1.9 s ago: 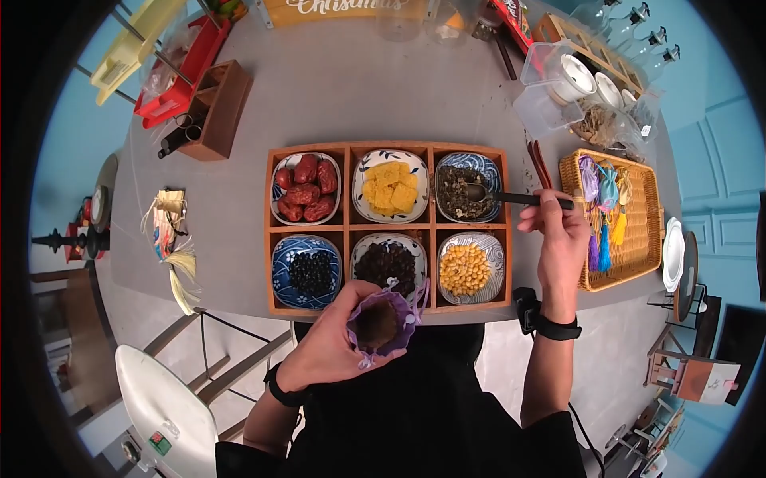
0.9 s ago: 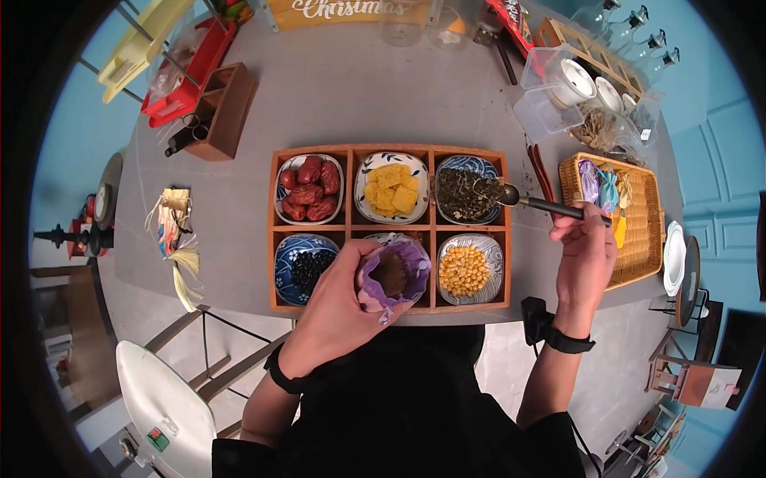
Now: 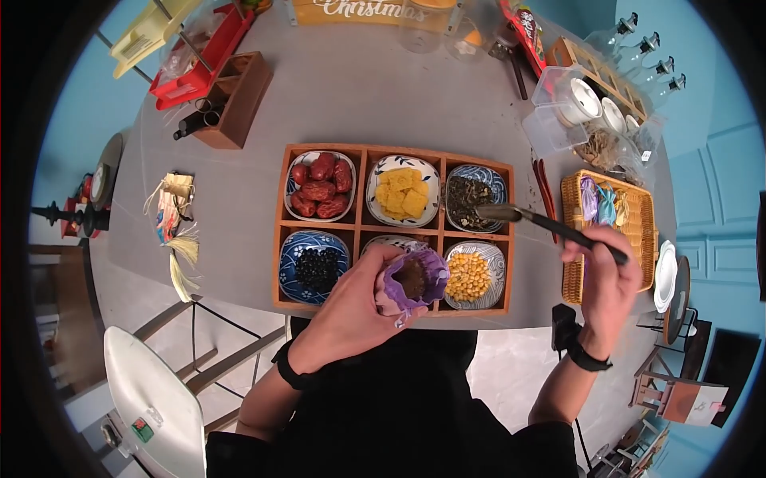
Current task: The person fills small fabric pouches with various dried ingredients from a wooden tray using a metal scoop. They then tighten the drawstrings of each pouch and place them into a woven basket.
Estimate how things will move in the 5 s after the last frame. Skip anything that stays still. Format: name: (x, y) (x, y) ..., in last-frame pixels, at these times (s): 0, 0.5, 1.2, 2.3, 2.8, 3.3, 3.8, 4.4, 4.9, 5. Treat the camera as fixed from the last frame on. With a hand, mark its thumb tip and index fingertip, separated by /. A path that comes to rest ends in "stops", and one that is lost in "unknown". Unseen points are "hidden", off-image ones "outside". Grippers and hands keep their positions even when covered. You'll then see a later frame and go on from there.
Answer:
purple drawstring pouch: (412, 282) (403, 288) (392, 291) (345, 322) (388, 274) (399, 271) (386, 274) (344, 265) (357, 266) (365, 265)
metal scoop with black handle: (548, 223) (520, 207) (531, 195) (517, 211) (549, 218) (496, 268) (527, 200) (522, 209) (521, 209) (530, 211)
left hand: (422, 313)/(405, 257) (420, 320)/(402, 264) (417, 328)/(401, 265) (370, 349)/(349, 280) (398, 307)/(379, 247) (403, 301)/(388, 243) (399, 308)/(378, 247) (373, 295)/(344, 234) (383, 298)/(357, 238) (389, 299)/(364, 240)
right hand: (593, 249)/(582, 232) (548, 222)/(540, 207) (557, 209)/(546, 196) (554, 206)/(536, 205) (597, 222)/(578, 217) (545, 286)/(534, 273) (556, 217)/(545, 205) (555, 206)/(539, 205) (558, 205)/(541, 207) (568, 207)/(550, 207)

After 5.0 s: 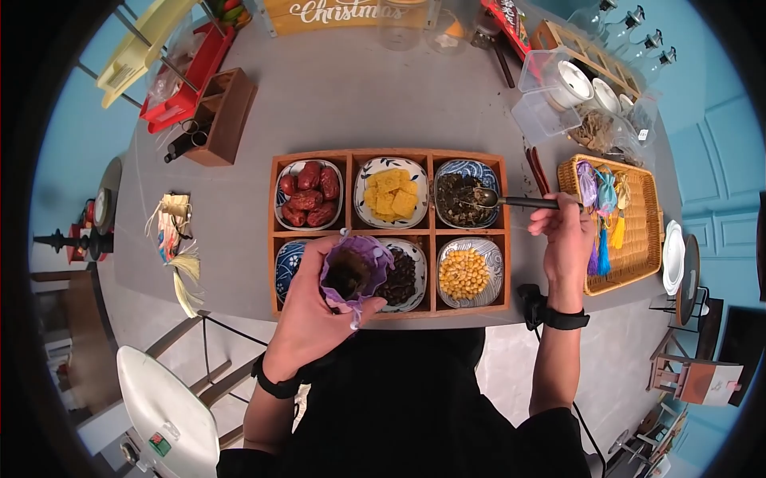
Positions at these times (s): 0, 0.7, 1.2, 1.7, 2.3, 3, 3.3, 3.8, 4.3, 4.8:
purple drawstring pouch: (354, 271) (399, 260) (320, 224) (333, 255) (346, 257) (401, 258) (386, 260) (321, 250) (387, 309) (374, 271)
metal scoop with black handle: (524, 202) (472, 263) (563, 216) (513, 190) (516, 202) (488, 250) (568, 232) (550, 258) stops
left hand: (380, 304)/(351, 246) (419, 295)/(393, 232) (368, 266)/(340, 214) (369, 297)/(344, 238) (376, 295)/(345, 235) (420, 293)/(389, 229) (408, 294)/(373, 230) (337, 308)/(358, 221) (377, 359)/(429, 303) (358, 263)/(384, 267)
right hand: (564, 195)/(545, 196) (517, 281)/(503, 264) (606, 247)/(595, 228) (543, 195)/(532, 184) (550, 193)/(535, 196) (552, 249)/(534, 245) (623, 267)/(610, 249) (561, 283)/(560, 279) (427, 306)/(426, 285) (450, 263)/(426, 236)

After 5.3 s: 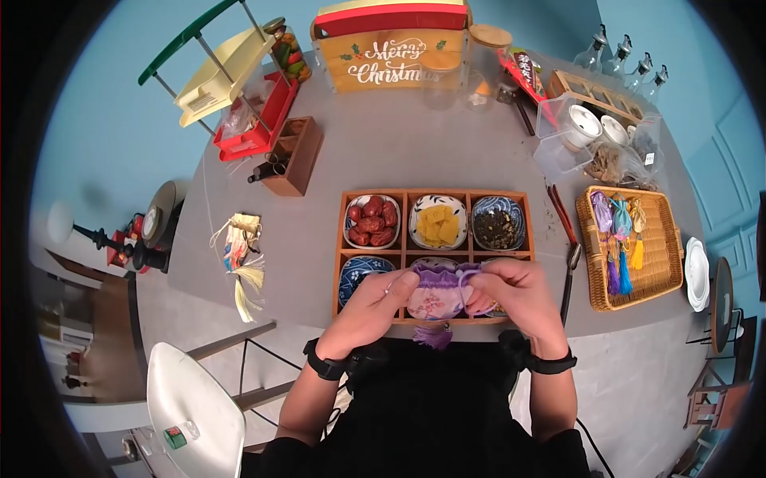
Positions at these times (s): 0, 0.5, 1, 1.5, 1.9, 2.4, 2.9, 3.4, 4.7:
purple drawstring pouch: (436, 294) (438, 269) (480, 260) (511, 289) (662, 260) (650, 213) stops
beige floral drawstring pouch: (241, 243) (241, 243) (241, 243) (241, 243) (241, 243) (241, 243) (241, 243) (212, 241) (357, 313)
left hand: (412, 273)/(425, 290) (379, 240)/(412, 245) (467, 222)/(468, 247) (487, 236)/(494, 256) (324, 257)/(341, 250) (286, 286)/(295, 282) (246, 266)/(237, 259) (204, 260)/(202, 256) (359, 339)/(345, 284)
right hand: (477, 273)/(466, 284) (519, 272)/(511, 273) (487, 232)/(495, 193) (521, 296)/(521, 276) (661, 260)/(662, 254) (664, 198)/(672, 195) (595, 277)/(592, 273) (580, 284)/(579, 281) (428, 227)/(427, 213)

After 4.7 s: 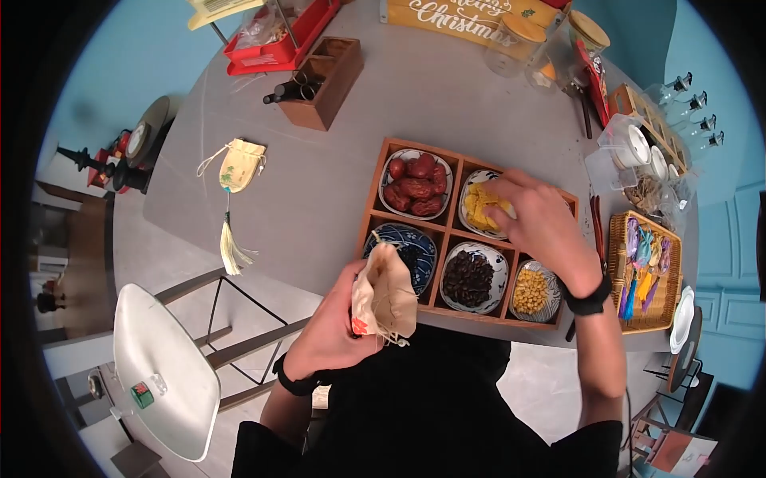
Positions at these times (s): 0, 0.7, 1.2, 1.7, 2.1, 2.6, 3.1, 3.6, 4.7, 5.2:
beige floral drawstring pouch: (384, 295) (414, 281) (419, 299) (425, 303) (425, 309) (430, 325) (430, 328) (416, 325) (422, 343) (407, 343)
bunch of yellow dried slices: (488, 206) (499, 192) (448, 309) (442, 305) (450, 304) (444, 325) (423, 322) (407, 321) hidden hidden
left hand: (386, 330)/(376, 259) (407, 328)/(416, 257) (431, 332)/(443, 265) (443, 333)/(452, 277) (439, 342)/(453, 287) (436, 364)/(453, 299) (433, 354)/(452, 298) (419, 352)/(433, 307) (423, 388)/(450, 315) (406, 376)/(432, 308)
right hand: (491, 213)/(493, 195) (524, 192)/(512, 176) (472, 292)/(446, 278) (459, 305)/(445, 290) (467, 307)/(453, 288) (460, 328)/(449, 309) (524, 259)/(524, 237) (498, 205)/(501, 185) (447, 378)/(437, 353) (493, 220)/(487, 204)

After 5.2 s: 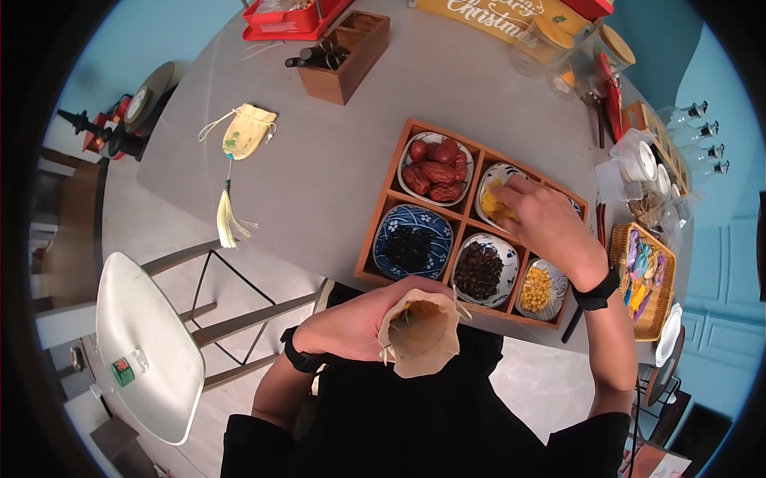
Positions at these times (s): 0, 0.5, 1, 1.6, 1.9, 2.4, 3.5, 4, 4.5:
beige floral drawstring pouch: (420, 332) (414, 319) (430, 321) (441, 334) (437, 325) (422, 314) (428, 307) (434, 305) (460, 288)
bunch of yellow dried slices: (494, 201) (501, 203) (439, 325) (424, 315) (419, 311) (413, 307) hidden hidden hidden
small bunch of yellow dried slices: hidden hidden (511, 203) (511, 203) (511, 203) (511, 203) (502, 201) (451, 301) (454, 294)
left hand: (419, 367)/(450, 296) (421, 361)/(444, 298) (437, 355)/(457, 289) (447, 354)/(470, 304) (444, 348)/(471, 299) (431, 339)/(443, 308) (428, 328)/(437, 283) (447, 331)/(456, 276) (464, 330)/(476, 279)
right hand: (511, 213)/(508, 197) (517, 198)/(516, 187) (485, 336)/(472, 291) (481, 341)/(467, 327) (468, 342)/(473, 324) (530, 218)/(522, 204) (518, 208)/(508, 196) (495, 308)/(481, 288) (496, 320)/(508, 279)

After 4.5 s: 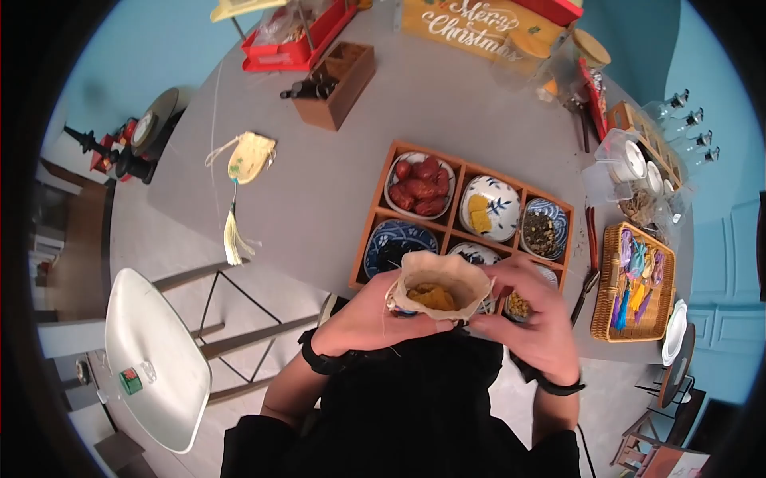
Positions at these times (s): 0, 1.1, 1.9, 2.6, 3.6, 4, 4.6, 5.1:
beige floral drawstring pouch: (438, 290) (449, 271) (479, 316) (501, 345) (617, 294) (624, 290) stops
left hand: (444, 330)/(455, 282) (397, 233)/(429, 235) (490, 298)/(491, 304) (496, 302)/(498, 321) (376, 250)/(384, 226) (273, 235)/(286, 242) (298, 216)/(315, 234) (292, 215)/(302, 217)
right hand: (473, 318)/(482, 279) (528, 274)/(505, 276) (506, 289)/(523, 260) (498, 361)/(517, 335) (624, 289)/(627, 298) (616, 338)/(625, 326) (580, 316)/(584, 313) (580, 320)/(584, 315)

